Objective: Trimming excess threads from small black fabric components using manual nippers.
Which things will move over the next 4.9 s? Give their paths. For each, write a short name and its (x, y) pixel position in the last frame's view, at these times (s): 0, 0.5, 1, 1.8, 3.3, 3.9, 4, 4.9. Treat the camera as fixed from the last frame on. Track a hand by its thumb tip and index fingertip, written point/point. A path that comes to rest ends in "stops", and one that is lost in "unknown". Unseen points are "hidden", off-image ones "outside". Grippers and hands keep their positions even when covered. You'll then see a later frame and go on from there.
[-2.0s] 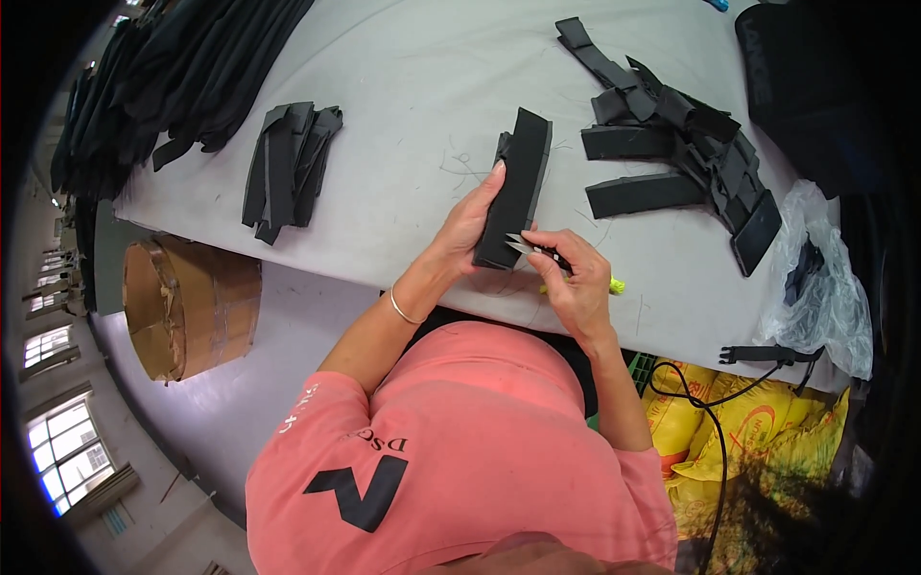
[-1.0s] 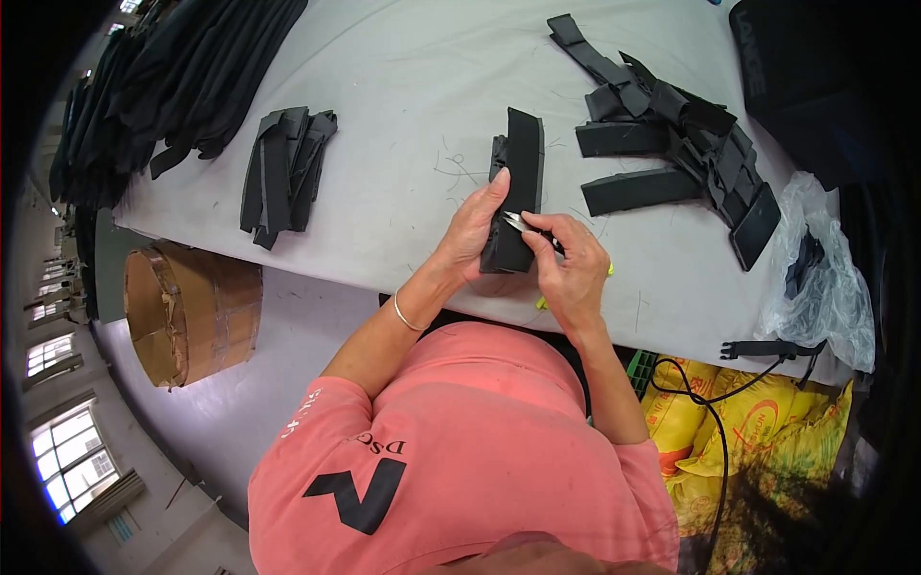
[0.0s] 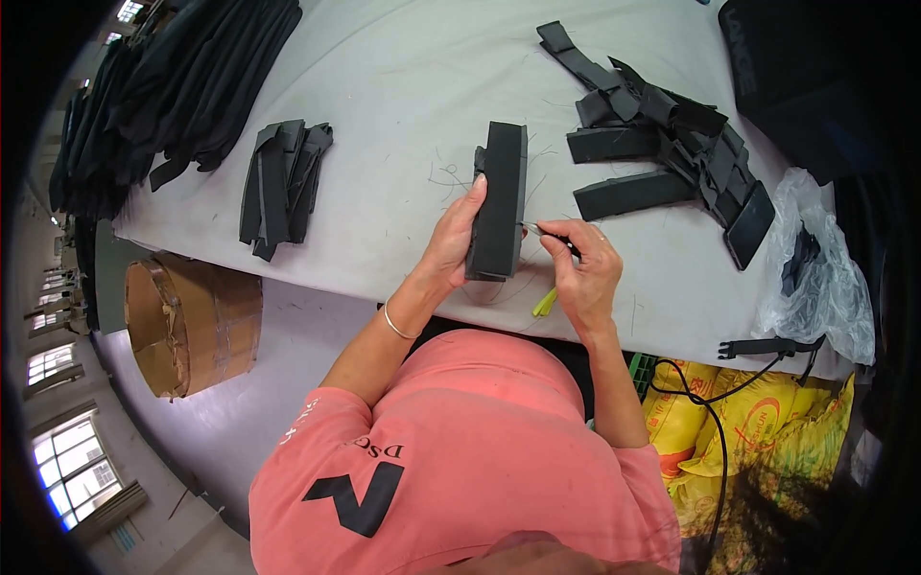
black fabric strap piece: (499, 201) (501, 203) (525, 205) (521, 181) (519, 189) (525, 189) (525, 193) (521, 197)
thread nippers with yellow ribbon: (553, 239) (538, 261) (582, 199) (565, 205) (548, 220) (566, 214) stops
left hand: (476, 176)/(512, 193) (481, 179)/(512, 198) (514, 257)/(531, 235) (509, 204)/(513, 215) (492, 237)/(513, 214) (505, 225)/(512, 227) (509, 236)/(521, 227) (511, 237)/(522, 230)
right hand: (546, 238)/(546, 228) (539, 258)/(525, 233) (557, 198)/(553, 204) (535, 209)/(534, 203) (521, 222)/(521, 211) (537, 211)/(538, 206) stops

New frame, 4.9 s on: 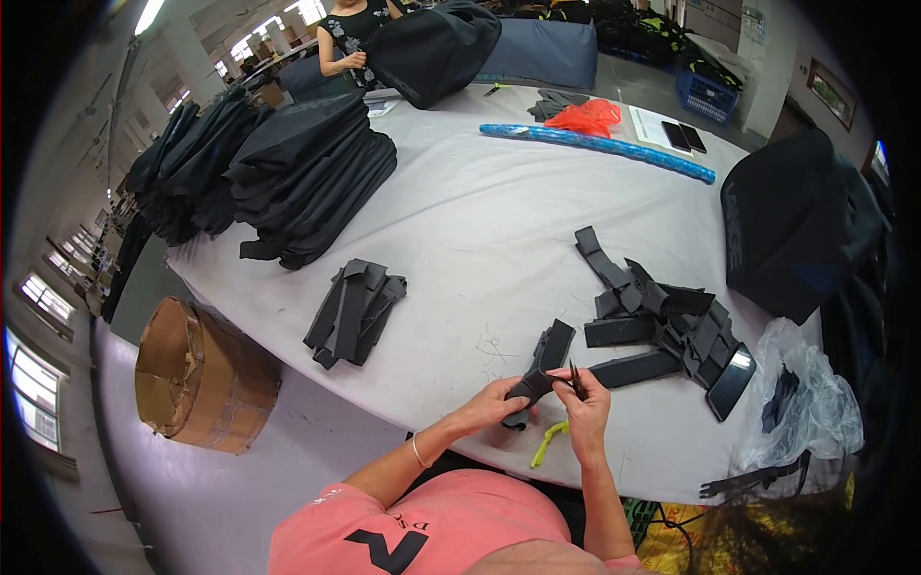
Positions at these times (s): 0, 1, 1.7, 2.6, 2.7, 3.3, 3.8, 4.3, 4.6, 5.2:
black fabric strap piece: (543, 369) (555, 396) (555, 388) (552, 375) (546, 360) (546, 350) (561, 363) (571, 368) (564, 364) (552, 355)
thread nippers with yellow ribbon: (577, 384) (608, 370) (599, 402) (598, 409) (591, 403) (555, 395) (563, 412) (589, 404) (588, 395) (587, 410)
left hand: (530, 400)/(539, 396) (540, 414)/(545, 401) (552, 390)/(553, 386) (543, 386)/(549, 373) (535, 380)/(540, 367) (512, 380)/(512, 338) (536, 380)/(544, 378) (559, 393)/(566, 393) (559, 393)/(564, 393) (553, 384)/(549, 393)
right hand: (556, 384)/(552, 376) (586, 364)/(584, 363) (587, 401)/(589, 387) (589, 412)/(587, 397) (584, 408)/(584, 390) (543, 407)/(547, 381) (556, 413)/(555, 403) (571, 401)/(572, 398) (569, 390)/(572, 388) (574, 414)/(583, 400)

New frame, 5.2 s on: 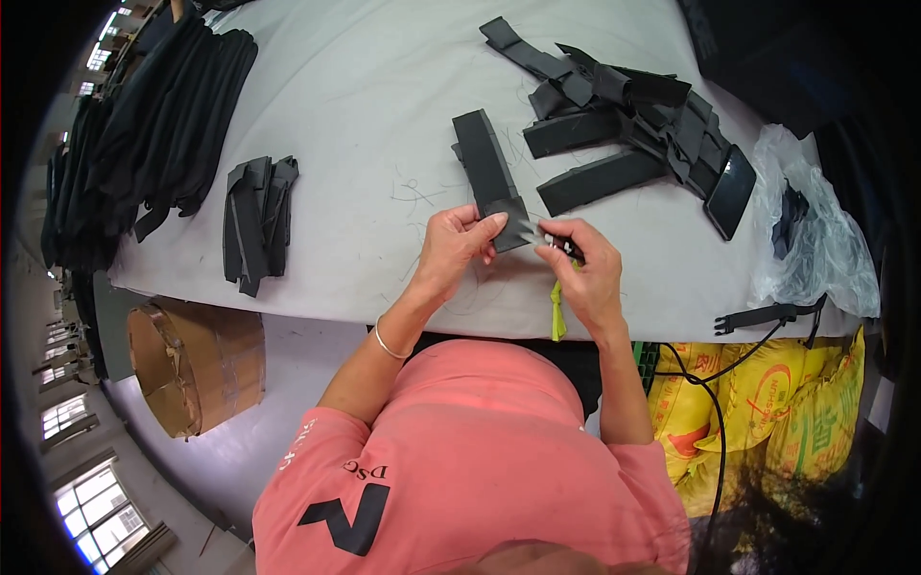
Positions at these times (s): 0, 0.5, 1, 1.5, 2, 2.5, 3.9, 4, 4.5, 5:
black fabric strap piece: (489, 180) (489, 182) (489, 174) (495, 186) (482, 246) (489, 274) (480, 284) (482, 287) (482, 281) (474, 281)
thread nippers with yellow ribbon: (554, 241) (539, 255) (565, 244) (550, 250) (535, 232) (572, 217) (527, 240) (510, 242) (537, 207) (518, 264)
left hand: (502, 216)/(501, 228) (499, 219)/(500, 228) (495, 217)/(504, 220) (499, 212)/(493, 235) (493, 236)/(498, 207) (500, 212)/(511, 201) (459, 202)/(492, 200) (460, 203)/(494, 202) (477, 212)/(498, 220) (451, 208)/(476, 218)
right hand: (539, 249)/(546, 230) (529, 258)/(537, 246) (539, 246)/(546, 234) (535, 254)/(530, 221) (510, 235)/(498, 224) (553, 224)/(557, 190) (504, 257)/(505, 213) (500, 255)/(502, 221) (516, 205)/(523, 195) (511, 271)/(510, 251)

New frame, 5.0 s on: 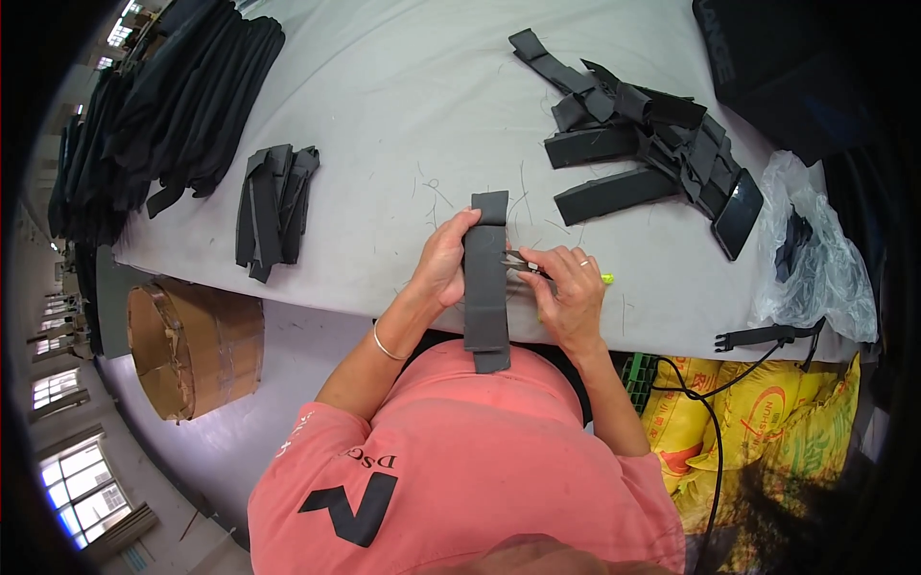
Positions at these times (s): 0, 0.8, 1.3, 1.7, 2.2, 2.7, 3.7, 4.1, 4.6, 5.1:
thread nippers with yellow ribbon: (532, 267) (535, 260) (543, 265) (515, 274) (509, 270) (490, 274) (522, 281) (512, 275) (522, 269) (517, 277)
left hand: (470, 209)/(493, 221) (484, 211)/(500, 217) (487, 218)/(500, 226) (472, 213)/(486, 225) (473, 214)/(487, 223) (460, 214)/(479, 223) (480, 223)/(495, 232) stops
right hand: (525, 274)/(526, 254) (518, 266)/(520, 244) (528, 267)/(526, 252) (513, 277)/(513, 263) (507, 275)/(507, 263) (489, 272)/(492, 259) (517, 289)/(518, 270) (507, 282)/(508, 265) (515, 275)/(518, 258) (510, 278)/(506, 256)

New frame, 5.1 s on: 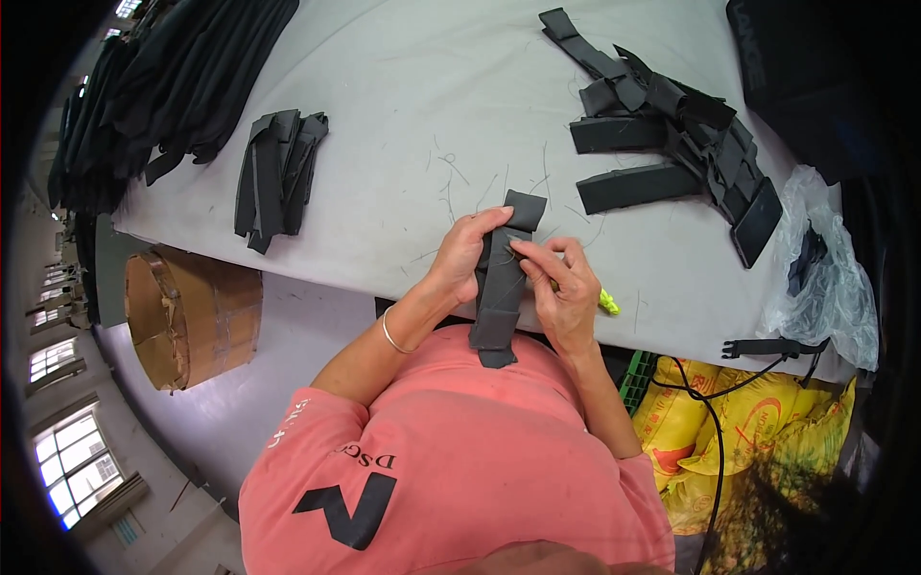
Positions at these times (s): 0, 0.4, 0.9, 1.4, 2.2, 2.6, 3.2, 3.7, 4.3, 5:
thread nippers with yellow ribbon: (532, 264) (519, 270) (534, 271) (530, 279) (538, 270) (543, 273) (537, 274) (553, 270) (550, 278) (533, 278)
left hand: (502, 205)/(515, 217) (500, 206)/(516, 218) (506, 208)/(524, 222) (524, 227)/(516, 231) (520, 221)/(516, 226) (518, 222)/(515, 230) (516, 218)/(523, 231) (522, 224)/(516, 232) (507, 212)/(516, 228) (507, 215)/(508, 230)
right hand: (524, 265)/(522, 242) (520, 272)/(510, 248) (526, 271)/(513, 253) (525, 283)/(511, 264) (532, 274)/(533, 260) (537, 274)/(539, 263) (529, 275)/(533, 260) (543, 270)/(550, 262) (540, 279)/(545, 265) (524, 276)/(530, 266)

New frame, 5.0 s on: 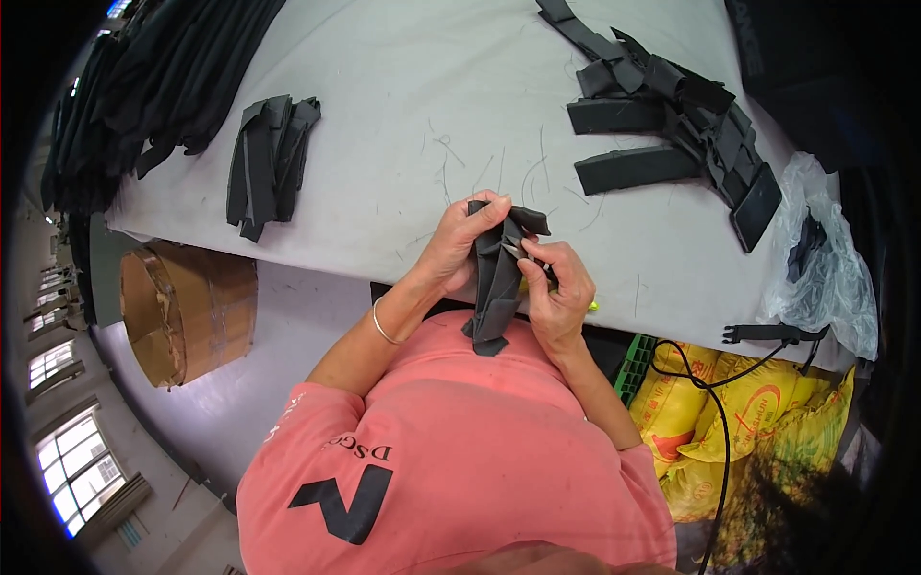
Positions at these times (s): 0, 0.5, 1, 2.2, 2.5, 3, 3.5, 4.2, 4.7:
black fabric strap piece: (497, 272) (491, 271) (498, 275) (497, 268) (497, 265) (501, 225) (498, 212) (496, 165) (523, 175)
thread nippers with yellow ribbon: (531, 260) (562, 240) (545, 230) (558, 226) (570, 219) (562, 210) (569, 225) (563, 223) (540, 232)
left hand: (503, 196)/(504, 212) (525, 211)/(515, 207) (527, 224)/(509, 211) (534, 247)/(522, 211) (531, 244)/(521, 208) (505, 207)/(530, 169) (506, 221)/(508, 170) (484, 193)/(484, 160) (489, 179)/(492, 155)
right hand: (522, 259)/(528, 248) (546, 240)/(551, 225) (540, 234)/(544, 223) (546, 220)/(554, 222) (543, 220)/(548, 219) (530, 229)/(537, 194) (548, 251)/(526, 210) (536, 223)/(533, 216) (532, 238)/(512, 207)

